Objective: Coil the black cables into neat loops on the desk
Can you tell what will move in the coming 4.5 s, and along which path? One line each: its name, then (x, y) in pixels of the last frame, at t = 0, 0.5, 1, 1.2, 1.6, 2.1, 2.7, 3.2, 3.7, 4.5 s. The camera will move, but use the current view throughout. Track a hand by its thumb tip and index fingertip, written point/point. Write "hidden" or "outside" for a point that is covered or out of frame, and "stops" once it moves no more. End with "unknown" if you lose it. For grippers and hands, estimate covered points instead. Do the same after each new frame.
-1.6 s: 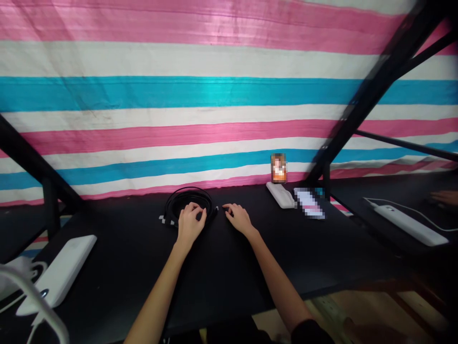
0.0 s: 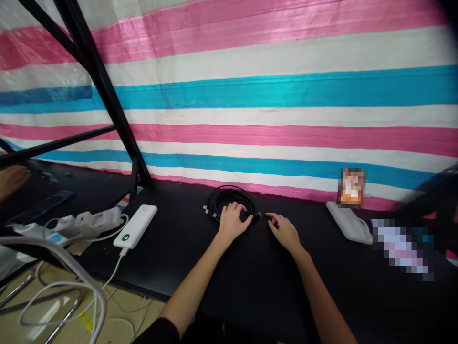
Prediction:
black cable: (232, 201) (219, 200) (197, 195) (197, 195) (192, 186) (199, 196) (197, 190) (188, 180) (198, 193) (198, 190)
black cable: (230, 205) (217, 204) (196, 200) stops
black cable: (230, 207) (217, 206) (196, 202) stops
left hand: (251, 216)/(246, 213) (235, 221)/(227, 217) (210, 205)/(209, 201) (210, 204)/(209, 203) (194, 193)/(194, 187) (220, 203)/(211, 200) (207, 195)/(203, 195) (195, 187)/(189, 184) (213, 200)/(207, 193) (211, 200)/(206, 194)

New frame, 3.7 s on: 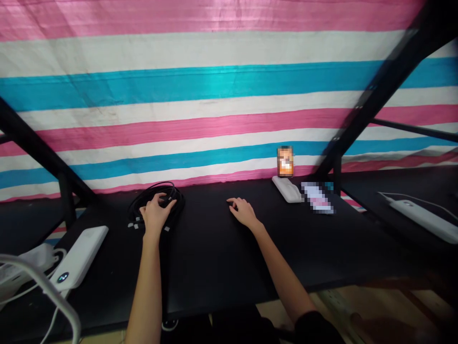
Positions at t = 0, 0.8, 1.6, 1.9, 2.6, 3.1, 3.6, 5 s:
black cable: (156, 198) (155, 196) (141, 182) (201, 194) (213, 205) (212, 202) (212, 204) (211, 206)
left hand: (174, 201)/(166, 196) (171, 202)/(166, 197) (153, 193)/(142, 189) (203, 205)/(200, 195) (221, 215)/(221, 212) (208, 204)/(211, 205) (217, 211)/(217, 211) (217, 213)/(212, 224)
right hand: (232, 207)/(228, 202) (231, 207)/(228, 203) (232, 207)/(228, 203) (231, 196)/(223, 201) (232, 196)/(225, 197) (232, 196)/(226, 195) (231, 198)/(227, 198) (227, 199)/(226, 200)

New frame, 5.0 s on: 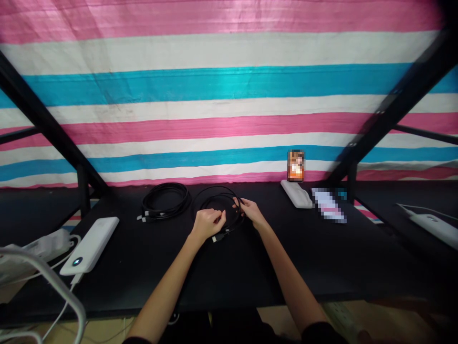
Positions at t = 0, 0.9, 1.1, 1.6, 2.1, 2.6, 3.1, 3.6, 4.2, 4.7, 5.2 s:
black cable: (218, 205) (215, 207) (216, 204) (219, 196) (221, 190) (226, 191) (227, 192) stops
left hand: (224, 213)/(218, 223) (234, 222)/(228, 226) (227, 211)/(227, 212) (195, 195)/(202, 199) (169, 192)/(177, 193) (180, 189)/(188, 199) (210, 202)/(200, 197) (218, 217)/(224, 207) (212, 204)/(209, 199) (207, 198)/(198, 183) (188, 193)/(190, 190)
right hand: (234, 200)/(232, 201) (235, 197)/(231, 197) (237, 196)/(234, 196) (246, 192)/(242, 190) (259, 187)/(255, 182) (265, 189)/(260, 181) (254, 189)/(253, 181) (237, 198)/(232, 191) (248, 190)/(244, 188) (251, 193)/(249, 189) (259, 189)/(255, 186)

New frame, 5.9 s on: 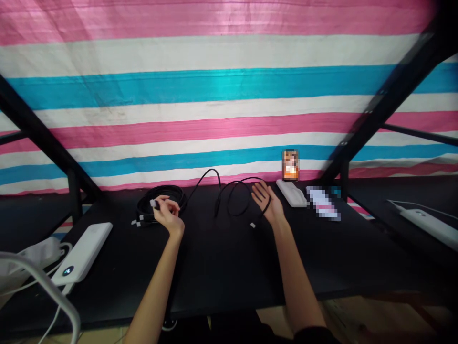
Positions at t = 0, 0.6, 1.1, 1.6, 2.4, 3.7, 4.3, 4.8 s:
black cable: (225, 192) (221, 205) (225, 200) (226, 207) (228, 205) (220, 221) (220, 210) (215, 203)
left hand: (160, 200)/(167, 199) (219, 213)/(225, 206) (210, 199)/(211, 202) (201, 195)/(208, 205) (214, 204)/(210, 211) (214, 207)/(208, 213) (206, 201)/(205, 210) (208, 205)/(213, 211)
right hand: (268, 185)/(262, 182) (231, 205)/(234, 196) (244, 191)/(243, 193) (239, 194)/(237, 188) (243, 192)/(253, 205) (228, 201)/(226, 203) (233, 198)/(233, 199) (224, 207)/(225, 211)

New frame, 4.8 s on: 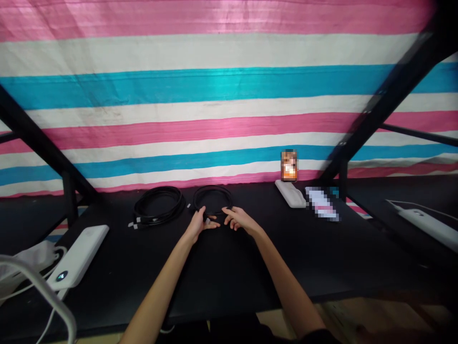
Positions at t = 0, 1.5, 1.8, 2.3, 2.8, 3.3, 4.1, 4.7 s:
black cable: (159, 204) (159, 204) (159, 201) (160, 184) (216, 207) (217, 215) stops
left hand: (206, 206)/(212, 212) (177, 205)/(175, 206) (172, 201)/(171, 200) (171, 199)/(168, 194) (228, 228)/(222, 235) (204, 202)/(200, 194) (186, 199)/(189, 195) (183, 196)/(188, 195)
right hand: (222, 209)/(224, 212) (239, 200)/(238, 194) (238, 200)/(237, 195) (235, 198)/(229, 200) (234, 200)/(230, 196) (232, 200)/(225, 196) (237, 195)/(232, 201) (236, 196)/(228, 198)

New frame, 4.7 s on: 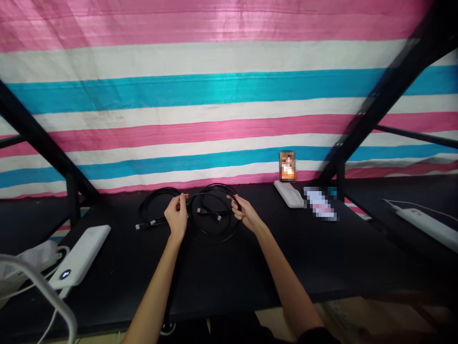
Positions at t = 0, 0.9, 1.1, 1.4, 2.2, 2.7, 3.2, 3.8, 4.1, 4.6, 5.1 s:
black cable: (213, 213) (211, 212) (207, 212) (206, 212) (199, 216) (196, 218) (201, 216) (207, 218) (209, 212) (212, 210) (210, 219)
left hand: (183, 196)/(188, 195) (173, 194)/(179, 203) (157, 195)/(166, 203) (155, 193)/(161, 207) (177, 200)/(171, 212) (155, 198)/(163, 214) (159, 195)/(166, 212) (179, 193)/(184, 196) (153, 192)/(161, 194) (150, 192)/(159, 212) (184, 195)/(190, 195)
right hand: (235, 196)/(227, 198) (243, 192)/(236, 196) (245, 191)/(238, 196) (245, 191)/(239, 197) (218, 215)/(214, 203) (211, 221)/(211, 218) (219, 207)/(218, 213) (224, 205)/(226, 209) (235, 198)/(236, 203) (246, 195)/(241, 199) (225, 204)/(223, 201)

